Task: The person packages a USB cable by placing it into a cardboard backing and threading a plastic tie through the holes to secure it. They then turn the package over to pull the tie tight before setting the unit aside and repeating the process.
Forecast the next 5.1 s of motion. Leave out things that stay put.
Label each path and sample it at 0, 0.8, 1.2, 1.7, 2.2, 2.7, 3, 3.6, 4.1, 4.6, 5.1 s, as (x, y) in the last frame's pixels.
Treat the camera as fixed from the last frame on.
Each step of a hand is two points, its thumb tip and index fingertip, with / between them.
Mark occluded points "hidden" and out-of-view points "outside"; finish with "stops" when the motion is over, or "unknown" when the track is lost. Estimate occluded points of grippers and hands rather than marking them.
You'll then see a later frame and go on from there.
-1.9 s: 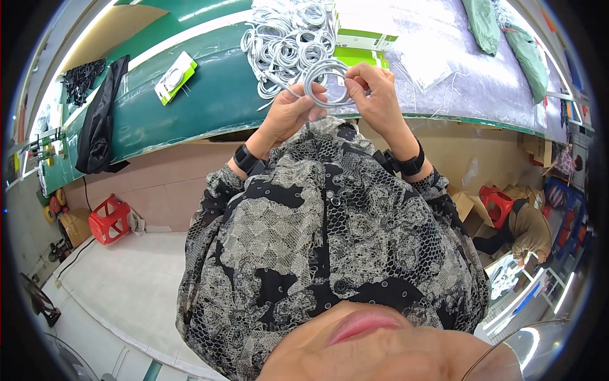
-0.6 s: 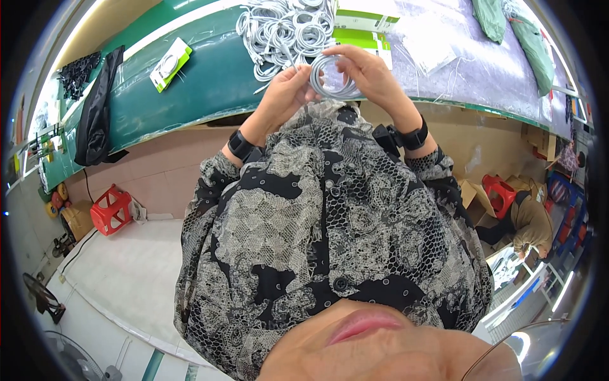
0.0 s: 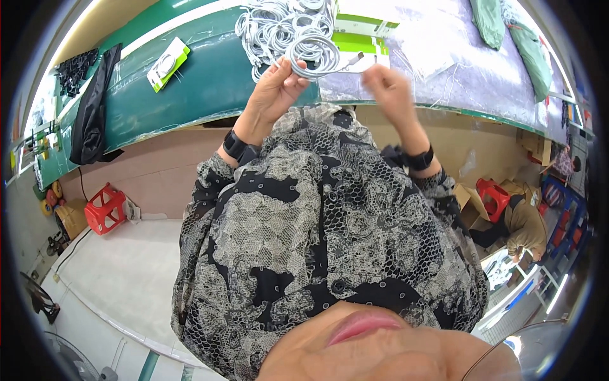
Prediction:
coiled gray USB cable: (314, 55) (335, 65) (339, 72) (333, 70) (327, 67) (322, 67) (322, 67) (319, 80) (319, 90) (318, 65) (316, 68)
left hand: (287, 59)/(299, 56) (302, 64)/(319, 68) (308, 67)/(326, 69) (308, 69)/(314, 69) (298, 72)/(308, 68) (297, 68)/(309, 64) (297, 71)/(307, 67) (298, 80)/(307, 77) (304, 82)/(313, 81) (290, 64)/(303, 69) (290, 66)/(302, 77)
right hand: (369, 68)/(363, 66) (366, 62)/(343, 51) (370, 70)/(344, 50) (363, 70)/(341, 48) (359, 67)/(338, 46) (350, 63)/(329, 49) (351, 63)/(330, 49) (352, 75)/(334, 57) (352, 78)/(332, 64) (353, 72)/(348, 52) (351, 71)/(344, 63)

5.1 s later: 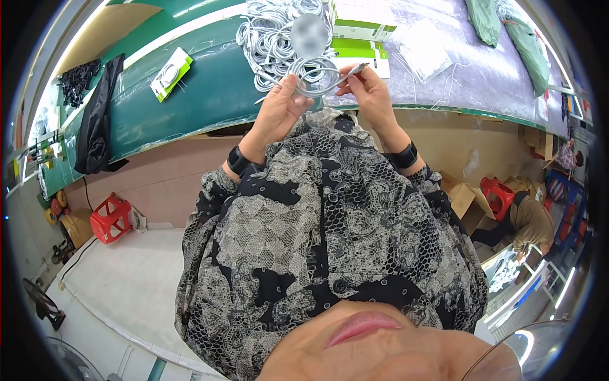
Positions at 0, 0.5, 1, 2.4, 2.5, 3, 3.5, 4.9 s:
coiled gray USB cable: (314, 76) (316, 72) (314, 70) (319, 76) (321, 75) (322, 75) (323, 77) (329, 86)
left hand: (288, 75)/(301, 85) (285, 74)/(297, 80) (285, 75)/(296, 78) (288, 78)/(306, 83) (288, 77)/(308, 82) (294, 79)/(307, 81) (300, 81)/(310, 80) (292, 83)/(309, 89)
right hand: (348, 76)/(340, 70) (346, 77)/(338, 70) (347, 79)/(343, 73) (354, 79)/(345, 72) (355, 76)/(346, 68) (355, 74)/(347, 66) (350, 73)/(342, 72) (348, 79)/(344, 85)

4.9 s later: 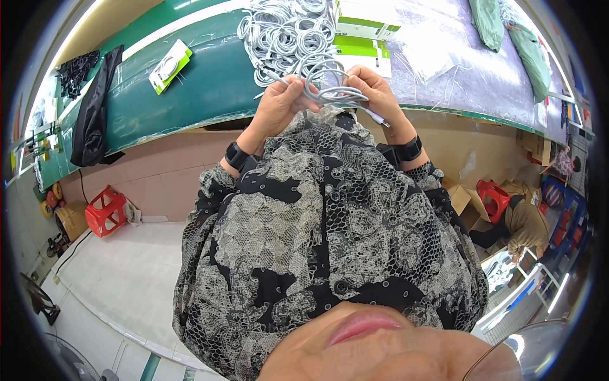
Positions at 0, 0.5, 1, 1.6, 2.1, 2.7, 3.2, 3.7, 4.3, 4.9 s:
coiled gray USB cable: (331, 84) (337, 84) (336, 97) (339, 103) (328, 93) (324, 83) (322, 80) (372, 89) (372, 115) (366, 102)
green and white cardboard backing card: (363, 56) (363, 56) (363, 56) (363, 56) (363, 56) (363, 56) (363, 56) (363, 56) (360, 88) (357, 95)
left hand: (294, 80)/(311, 86) (296, 78)/(313, 84) (299, 86)/(311, 92) (307, 86)/(323, 86) (317, 92)/(319, 83) (311, 82)/(314, 85) (307, 74)/(314, 82) (341, 82)/(342, 80) (333, 119)/(352, 102) (329, 131)/(334, 127)
right hand: (352, 77)/(347, 84) (350, 72)/(332, 80) (352, 79)/(330, 90) (340, 88)/(337, 109) (343, 75)/(336, 88) (350, 76)/(338, 67) (341, 79)/(333, 80) (384, 97)/(375, 93) (381, 121)/(377, 120) (376, 107)/(373, 106)

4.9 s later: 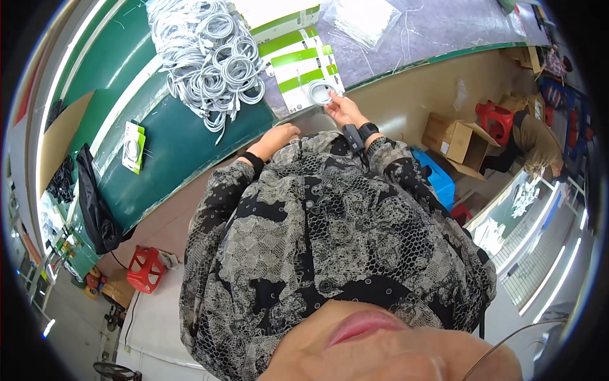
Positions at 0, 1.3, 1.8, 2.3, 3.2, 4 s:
coiled gray USB cable: (322, 92) (277, 63) (186, 233) (111, 187) (107, 230) (315, 58)
green and white cardboard backing card: (310, 89) (281, 54) (190, 231) (116, 171) (105, 207) (305, 42)
left hand: (296, 139)/(300, 133) (279, 80)/(275, 78) (192, 242)/(189, 241) (110, 194)/(116, 190) (115, 248)/(120, 233) (300, 58)/(296, 50)
right hand: (334, 93)/(330, 93) (341, 42)/(333, 24) (429, 9)/(420, 5) (387, 88)/(374, 81) outside (322, 79)/(304, 33)

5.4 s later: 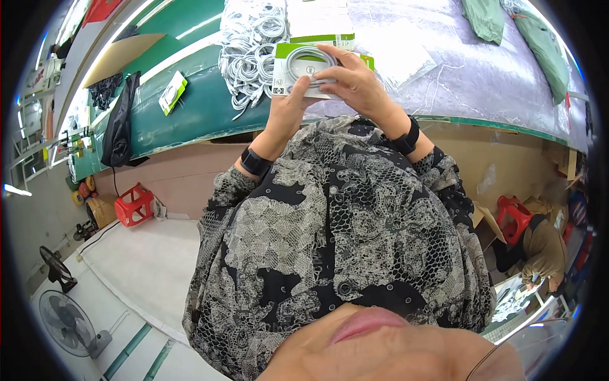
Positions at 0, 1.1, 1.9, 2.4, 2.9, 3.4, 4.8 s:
coiled gray USB cable: (309, 66) (310, 58) (318, 64) (324, 60) (318, 61) (322, 61) (299, 82)
green and white cardboard backing card: (316, 70) (316, 56) (325, 63) (329, 62) (324, 61) (330, 62) (306, 88)
left hand: (302, 78)/(310, 69) (307, 70)/(303, 56) (319, 80)/(319, 65) (322, 87)/(324, 72) (319, 84)/(321, 70) (315, 75)/(328, 71) (298, 91)/(297, 80)
right hand: (324, 88)/(323, 77) (334, 85)/(330, 77) (339, 80)/(334, 72) (338, 79)/(337, 73) (330, 93)/(331, 75) (339, 79)/(335, 72) (365, 82)/(368, 77)

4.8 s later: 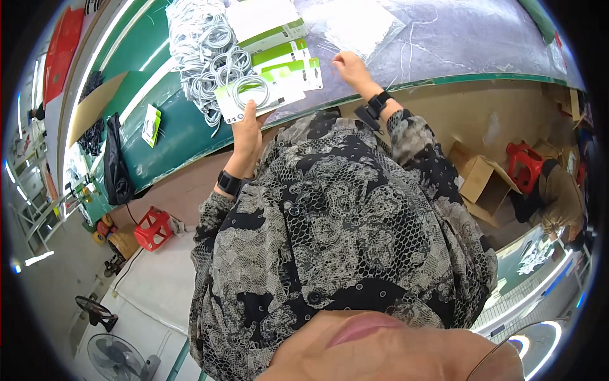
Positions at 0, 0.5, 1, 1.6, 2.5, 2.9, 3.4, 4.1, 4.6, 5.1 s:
coiled gray USB cable: (250, 92) (232, 97) (226, 55) (221, 45) (232, 45) (212, 53) (209, 49) (205, 45) (228, 41) (230, 43)
green and white cardboard backing card: (260, 95) (242, 99) (239, 54) (241, 42) (249, 39) (219, 42) (214, 42) (208, 44) (257, 37) (247, 45)
thin white plastic tie: hidden (324, 46) (312, 49) (284, 62) (265, 63) (244, 71) (225, 77) (220, 71) hidden hidden
left hand: (251, 102)/(249, 90) (235, 103)/(232, 92) (228, 66)/(233, 52) (219, 57)/(230, 40) (228, 59)/(242, 44) (208, 68)/(219, 64) unknown
right hand: (326, 64)/(328, 57) (332, 52)/(336, 50) (323, 53)/(317, 48) (296, 62)/(294, 57) (283, 63)/(282, 59) (277, 70)/(275, 68) (255, 72)/(256, 74) (253, 66)/(251, 63) (279, 61)/(272, 48) (297, 76)/(288, 60)

